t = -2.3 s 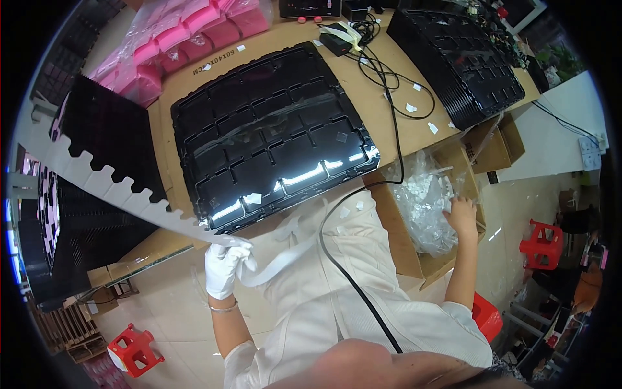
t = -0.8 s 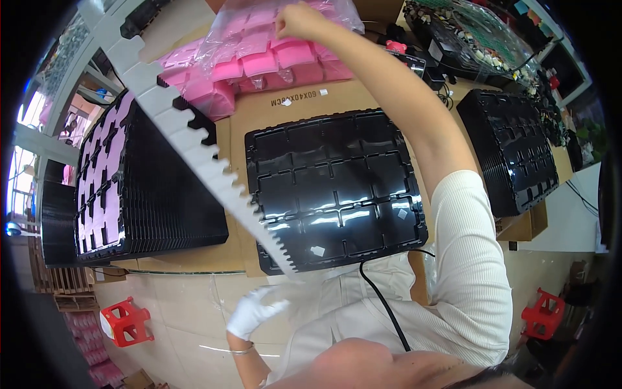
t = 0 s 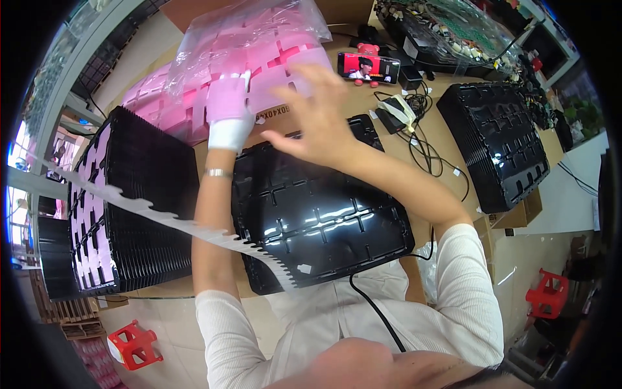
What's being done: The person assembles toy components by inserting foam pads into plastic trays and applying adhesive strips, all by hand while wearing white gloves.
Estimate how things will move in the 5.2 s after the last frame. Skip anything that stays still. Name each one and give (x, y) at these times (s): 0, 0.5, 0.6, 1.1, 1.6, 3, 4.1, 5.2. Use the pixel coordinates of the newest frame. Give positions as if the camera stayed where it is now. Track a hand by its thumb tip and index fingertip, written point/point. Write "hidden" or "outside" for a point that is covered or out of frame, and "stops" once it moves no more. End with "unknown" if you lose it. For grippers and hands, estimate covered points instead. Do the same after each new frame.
pink foam pad with cross cutouts: (267, 73) (263, 92) (277, 110) (312, 183) (307, 183) (301, 197) (309, 201) (314, 201)
left hand: (251, 94)/(247, 76) (182, 138)/(201, 131) (205, 148)/(210, 149) (255, 239)/(255, 246) (247, 241)/(243, 232) (242, 250)/(238, 243) (253, 257)/(242, 250) (249, 189)/(237, 175)
right hand: (270, 129)/(271, 99) (330, 109)/(331, 106) (345, 130)/(344, 125) (382, 215)/(387, 203) (386, 221)/(389, 216) (383, 213)/(386, 203) (385, 224)/(390, 209) (368, 151)/(368, 139)

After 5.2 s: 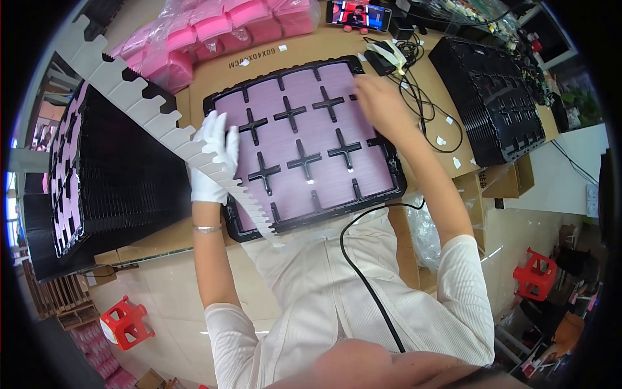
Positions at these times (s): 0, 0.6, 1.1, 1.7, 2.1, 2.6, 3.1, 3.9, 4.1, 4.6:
long white notched adhesive strip: (180, 141) (180, 141) (180, 141) (180, 141) (180, 141) (180, 141) (180, 141) (180, 141) (180, 141) (175, 170)
black plastic tray: (299, 144) (299, 144) (299, 144) (299, 144) (299, 144) (297, 138) (67, 148) (69, 171) stops
pink foam pad with cross cutouts: (299, 141) (300, 140) (300, 140) (300, 140) (300, 140) (296, 131) (65, 147) (67, 171) stops
left hand: (231, 130)/(220, 117) (237, 138)/(220, 112) (249, 130)/(235, 110) (250, 175)/(245, 170) (249, 215)/(254, 190) (216, 188)/(206, 179) (23, 237)/(25, 234) (97, 180)/(89, 156) (238, 195)/(226, 174) (235, 193)/(239, 183)
right hand: (357, 92)/(356, 81) (351, 90)/(349, 74) (337, 104)/(335, 84) (366, 148)/(359, 127) (382, 181)/(368, 161) (397, 163)/(391, 129) (400, 161)/(395, 134) (396, 166)/(392, 142) (355, 170)/(353, 152) (277, 226)/(278, 218)

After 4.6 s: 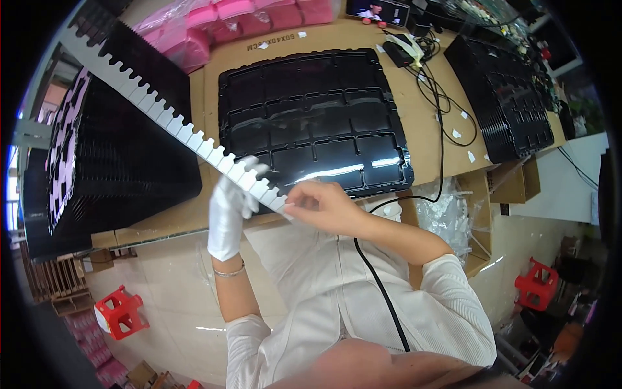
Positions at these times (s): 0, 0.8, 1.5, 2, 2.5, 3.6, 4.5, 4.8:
long white notched adhesive strip: (185, 133) (173, 121) (194, 112) (195, 113) (179, 118) (219, 92) (203, 110) (203, 121)
left hand: (245, 171)/(250, 162) (238, 165)/(234, 163) (262, 171)/(257, 171) (262, 171)/(257, 169) (255, 159)/(253, 153) (278, 154)/(282, 155) (272, 158)/(266, 157) (259, 176)/(257, 181)
right hand: (288, 210)/(289, 203) (276, 199)/(278, 193) (249, 87)/(252, 81) (248, 88)/(253, 79) (298, 108)/(289, 115) (365, 62)/(370, 61) (354, 94)/(340, 92) (283, 188)/(284, 184)

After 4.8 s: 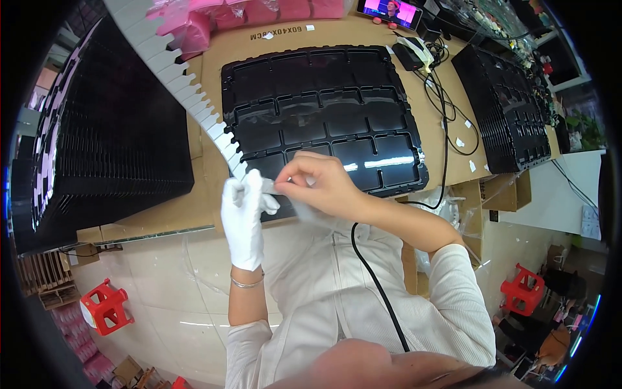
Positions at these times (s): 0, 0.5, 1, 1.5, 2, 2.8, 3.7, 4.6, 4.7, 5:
long white notched adhesive strip: (204, 115) (175, 155) (164, 158) (254, 136) (239, 126) (207, 121) (293, 113) (309, 107) (310, 107) (300, 111)
small white adhesive tab: hidden hidden hidden hidden hidden hidden (413, 160) (399, 162) stops
left hand: (258, 176)/(255, 182) (239, 191)/(238, 196) (242, 187)/(240, 188) (230, 190)/(234, 191) (239, 177)/(246, 174) (252, 148)/(252, 140) (339, 199)/(329, 191) (349, 205)/(336, 203) (350, 205)/(337, 203) (346, 203)/(331, 204)
right hand: (282, 190)/(283, 186) (265, 169)/(265, 166) (274, 194)/(268, 197) (290, 199)/(276, 193) (283, 194)/(263, 186) (293, 164)/(293, 166) (413, 162)/(416, 161) (402, 159)/(407, 155) (403, 158)/(407, 155) (437, 200)/(440, 198)

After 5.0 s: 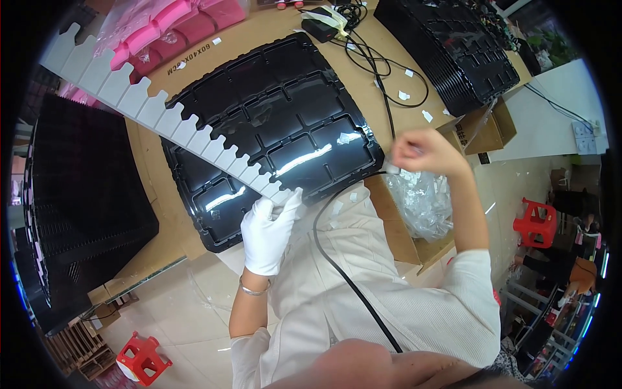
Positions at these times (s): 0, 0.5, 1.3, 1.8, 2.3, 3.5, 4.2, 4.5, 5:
long white notched adhesive strip: (190, 136) (147, 170) (151, 131) stops
pink foam pad with cross cutouts: hidden hidden hidden hidden (159, 17) (177, 75) (262, 118) stops
clear plastic bag of pink foam pads: (175, 25) (175, 25) outside (164, 3) (163, 9) (166, 17) stops
left hand: (299, 197)/(285, 203) (276, 231)/(273, 211) (187, 201)/(177, 180) (168, 102)/(171, 92) (168, 40)/(170, 29) (133, 147)/(136, 136) (188, 172)/(186, 169) (207, 196)/(183, 187) (212, 195)/(190, 179)
right hand: (400, 166)/(403, 162) (438, 178)/(437, 173) outside outside (170, 7)/(173, 2) (214, 90)/(214, 73) (319, 86)/(318, 82) (333, 109)/(333, 90) (347, 108)/(345, 97)

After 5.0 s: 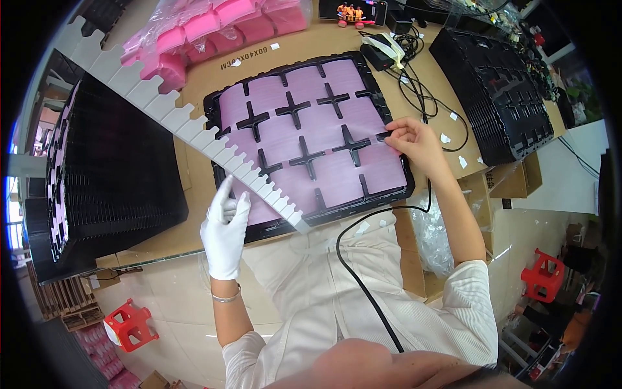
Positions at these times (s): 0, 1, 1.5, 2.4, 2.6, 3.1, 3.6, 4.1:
left hand: (245, 199)/(226, 178) (208, 162)/(189, 152) (219, 109)/(208, 102) (255, 126)/(242, 104) (242, 123)/(226, 108) (239, 174)/(248, 159) (249, 189)/(253, 173) (249, 221)/(236, 216)
right hand: (386, 139)/(386, 127) (383, 139)/(383, 129) (379, 142)/(380, 132) (332, 91)/(332, 75) (345, 85)/(351, 71) (371, 133)/(364, 122) (377, 157)/(366, 143) (392, 186)/(392, 176)

